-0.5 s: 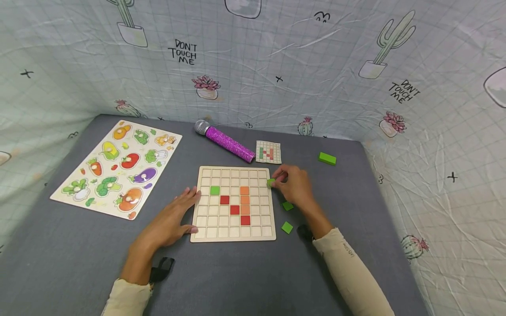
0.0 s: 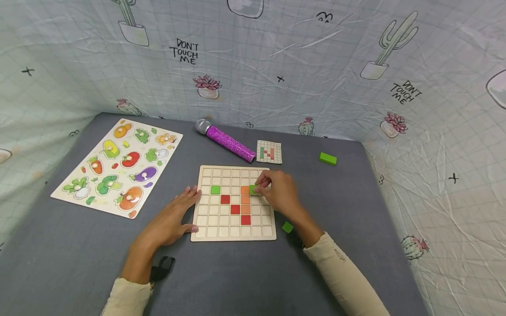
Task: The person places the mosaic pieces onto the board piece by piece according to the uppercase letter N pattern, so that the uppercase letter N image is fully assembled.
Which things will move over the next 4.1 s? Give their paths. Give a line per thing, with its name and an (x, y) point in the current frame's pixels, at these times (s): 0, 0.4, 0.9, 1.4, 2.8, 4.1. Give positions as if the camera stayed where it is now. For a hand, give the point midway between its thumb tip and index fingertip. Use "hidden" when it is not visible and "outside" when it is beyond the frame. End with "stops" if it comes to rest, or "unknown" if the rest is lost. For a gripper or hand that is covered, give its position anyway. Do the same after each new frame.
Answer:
green square mosaic tile: (253, 190) (238, 195) (223, 200) (214, 199) stops
right hand: (253, 188) (239, 193) (223, 198) (215, 199) (243, 204) (284, 206)

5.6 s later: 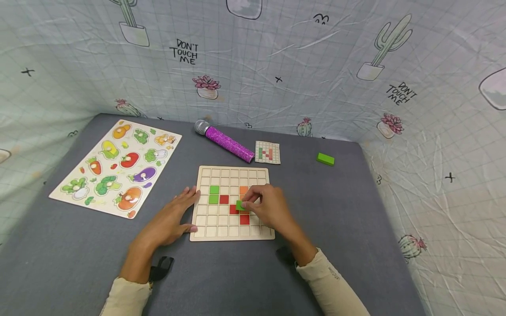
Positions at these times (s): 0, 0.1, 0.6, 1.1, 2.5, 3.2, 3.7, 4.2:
green square mosaic tile: (240, 205) (236, 206) (221, 210) (214, 210) stops
right hand: (240, 205) (236, 206) (221, 208) (214, 208) (237, 215) (278, 222) (283, 227) (280, 228)

